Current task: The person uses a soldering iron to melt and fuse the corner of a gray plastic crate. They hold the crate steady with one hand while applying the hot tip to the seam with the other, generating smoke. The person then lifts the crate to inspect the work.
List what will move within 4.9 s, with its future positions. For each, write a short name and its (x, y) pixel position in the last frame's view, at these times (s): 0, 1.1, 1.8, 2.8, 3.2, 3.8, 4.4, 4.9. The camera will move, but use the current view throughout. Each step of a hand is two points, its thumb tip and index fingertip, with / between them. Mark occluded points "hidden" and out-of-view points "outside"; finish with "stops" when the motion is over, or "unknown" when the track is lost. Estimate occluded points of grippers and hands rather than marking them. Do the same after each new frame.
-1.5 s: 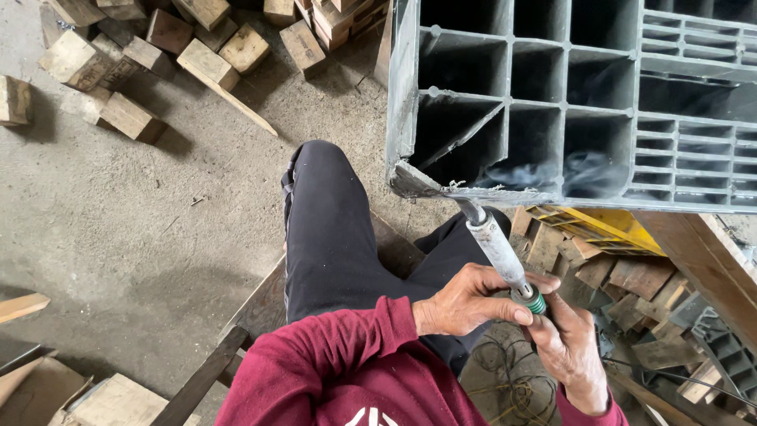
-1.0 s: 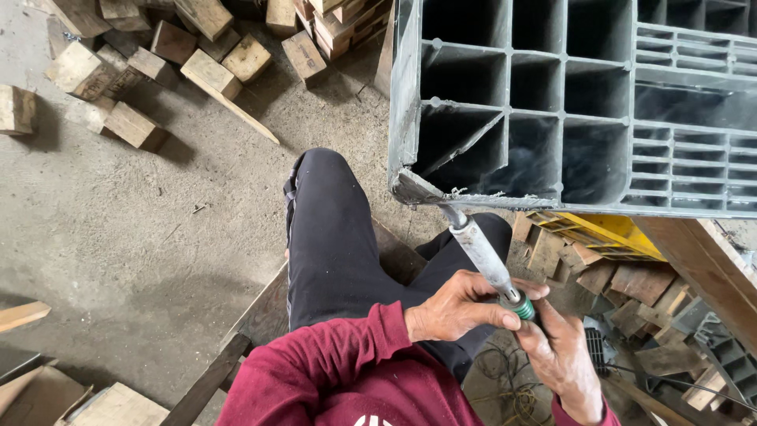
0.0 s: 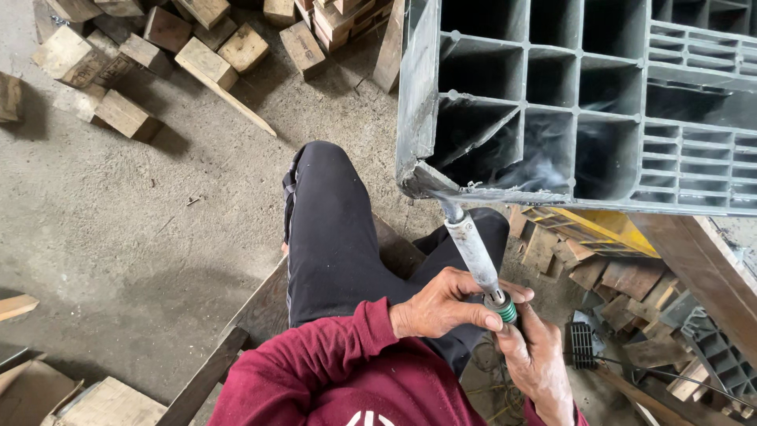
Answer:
soldering iron with green collar: (480, 265) (481, 268) (478, 272) (519, 270) (518, 269) (492, 260) (485, 264) (491, 264)
left hand: (496, 323)/(514, 309) (498, 332)/(509, 324) (486, 330)/(500, 324) (540, 325)/(560, 306) (539, 324)/(557, 298) (517, 313)/(531, 294) (510, 320)/(523, 297) (513, 318)/(529, 302)
right hand: (502, 323)/(503, 300) (502, 328)/(496, 307) (491, 331)/(488, 301) (545, 320)/(547, 299) (539, 318)/(534, 291) (523, 312)/(520, 283) (512, 313)/(511, 280) (518, 315)/(522, 283)

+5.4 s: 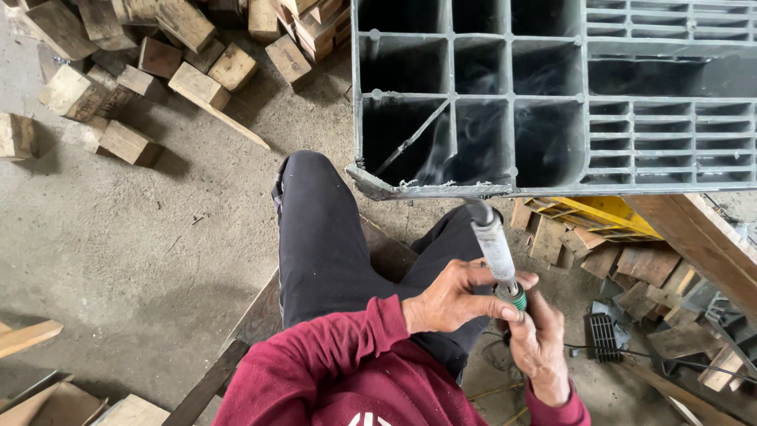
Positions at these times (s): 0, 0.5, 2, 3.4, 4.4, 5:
soldering iron with green collar: (500, 262) (483, 251) (465, 249) (495, 260) (449, 258) (436, 253)
left hand: (511, 315)/(529, 284) (501, 298)/(516, 269) (485, 295)/(501, 268) (514, 313)/(527, 298) (458, 296)/(465, 271) (448, 292)/(461, 278)
right hand: (517, 310)/(507, 280) (507, 300)/(503, 259) (495, 299)/(494, 259) (520, 306)/(521, 284) (442, 300)/(439, 272) (439, 299)/(431, 274)

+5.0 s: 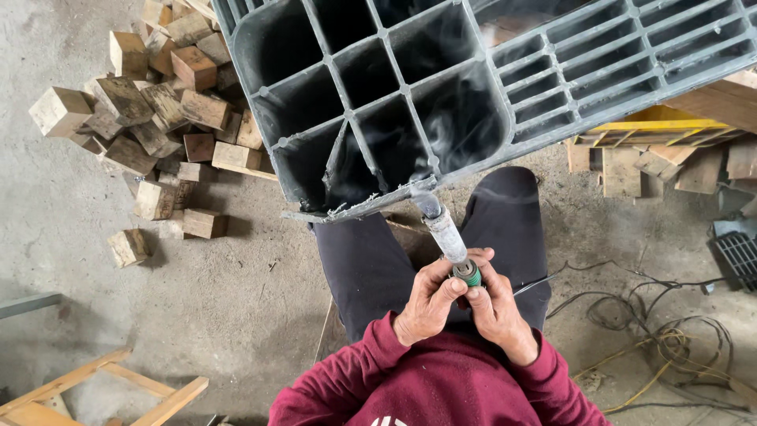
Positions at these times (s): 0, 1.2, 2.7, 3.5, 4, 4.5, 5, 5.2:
soldering iron with green collar: (451, 244) (446, 244) (455, 241) (512, 225) (515, 225) (484, 235) (479, 237) (478, 237)
left hand: (462, 282)/(482, 263) (461, 281)/(472, 256) (470, 281)/(486, 254) (540, 262)/(556, 251) (537, 265)/(550, 248) (505, 275)/(518, 251) (502, 277)/(513, 257) (500, 278)/(511, 259)
right hand: (469, 288)/(459, 264) (468, 289)/(449, 262) (473, 280)/(467, 252) (550, 254)/(575, 239) (553, 263)/(563, 245) (515, 276)/(517, 247) stops

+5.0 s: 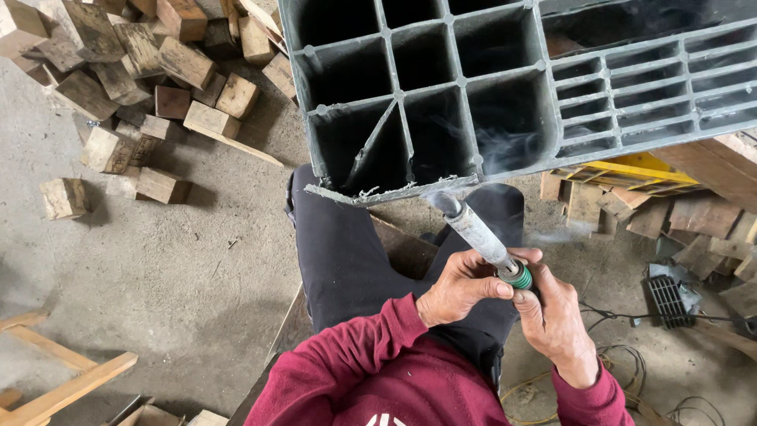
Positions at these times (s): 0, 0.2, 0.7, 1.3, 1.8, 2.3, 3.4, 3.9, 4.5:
soldering iron with green collar: (487, 246) (486, 247) (479, 249) (455, 255) (501, 247) (503, 244) (490, 244) (468, 259) (458, 257)
left hand: (507, 289)/(520, 270) (505, 289)/(518, 272) (499, 291)/(512, 274) (479, 295)/(492, 274) (515, 291)/(530, 273) (526, 284)/(543, 263) (497, 285)/(514, 254) (474, 303)/(478, 281) (456, 303)/(459, 286)
right hand: (515, 289)/(518, 260) (515, 289)/(518, 262) (506, 290)/(512, 265) (486, 292)/(495, 271) (523, 288)/(531, 264) (533, 283)/(551, 263) (495, 283)/(492, 264) (476, 307)/(464, 275) (460, 305)/(453, 273)

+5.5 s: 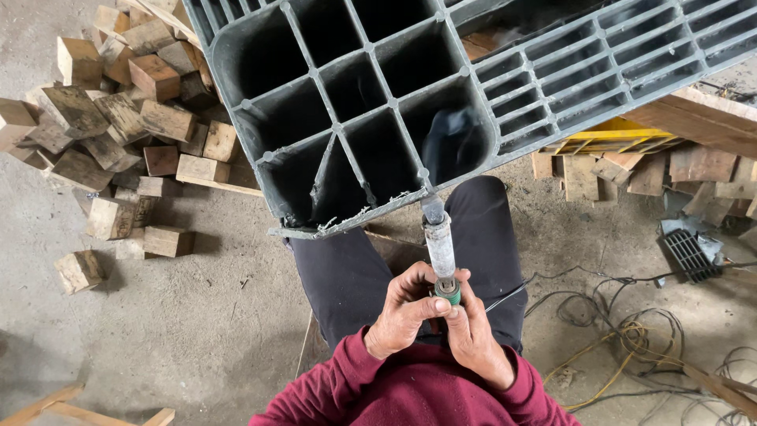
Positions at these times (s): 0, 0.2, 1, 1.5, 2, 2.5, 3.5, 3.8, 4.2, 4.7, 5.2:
soldering iron with green collar: (441, 257) (441, 257) (446, 255) (474, 247) (464, 238) (482, 229) (469, 235) (461, 238) (487, 231) (497, 229) (490, 230)
left hand: (442, 299)/(443, 288) (442, 299)/(443, 287) (448, 296)/(448, 286) (479, 293)/(488, 258) (481, 277)/(498, 252) (494, 261)/(516, 243) (486, 267)/(507, 248) (480, 270)/(503, 248) (505, 262)/(524, 253) (506, 263)/(527, 248) (496, 261)/(520, 247)
right hand: (452, 307)/(453, 271) (449, 305)/(448, 267) (456, 302)/(450, 267) (485, 291)/(475, 276) (489, 279)/(475, 256) (501, 266)/(501, 251) (495, 273)/(494, 249) (492, 273)/(494, 249) (514, 266)/(516, 241) (516, 268)/(515, 243) (509, 267)/(507, 241)

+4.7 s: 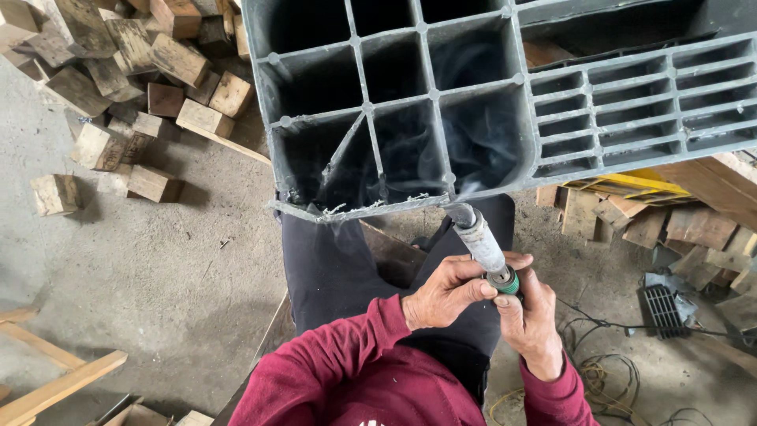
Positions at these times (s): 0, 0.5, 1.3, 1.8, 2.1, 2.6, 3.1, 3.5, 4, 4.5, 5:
soldering iron with green collar: (487, 251) (480, 251) (483, 277) (481, 278) (491, 274) (503, 285) (481, 283) (487, 267) (473, 264) (465, 263) (459, 261)
left hand: (489, 290)/(514, 278) (479, 286)/(507, 276) (465, 321)/(500, 301) (466, 338)/(484, 312) (496, 334)/(505, 314) (501, 365)/(515, 307) (485, 336)/(508, 296) (498, 317)/(514, 284) (485, 311)/(506, 278) (478, 309)/(499, 275) (471, 309)/(493, 275)
right hand: (498, 295)/(502, 268) (491, 292)/(495, 264) (489, 342)/(486, 298) (477, 324)/(509, 314) (501, 323)/(527, 315) (504, 350)/(510, 311) (506, 333)/(496, 293) (515, 313)/(498, 285) (498, 306)/(488, 280) (494, 307)/(487, 274) (485, 307)/(479, 274)

